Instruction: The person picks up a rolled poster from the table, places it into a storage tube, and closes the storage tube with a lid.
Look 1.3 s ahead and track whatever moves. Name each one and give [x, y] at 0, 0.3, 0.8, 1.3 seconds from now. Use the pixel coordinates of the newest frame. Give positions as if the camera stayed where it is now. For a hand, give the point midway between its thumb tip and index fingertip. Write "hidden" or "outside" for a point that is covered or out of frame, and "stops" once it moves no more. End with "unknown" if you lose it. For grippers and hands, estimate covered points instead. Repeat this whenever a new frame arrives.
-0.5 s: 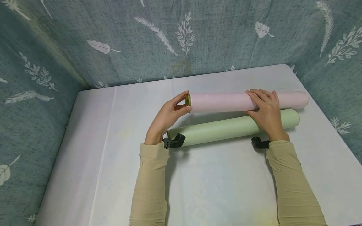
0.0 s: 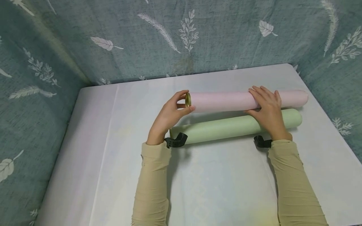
pink storage tube with gold lid: [247, 101] [240, 100] [228, 100] [219, 102]
left hand: [187, 98] [179, 101] [168, 108] [160, 110]

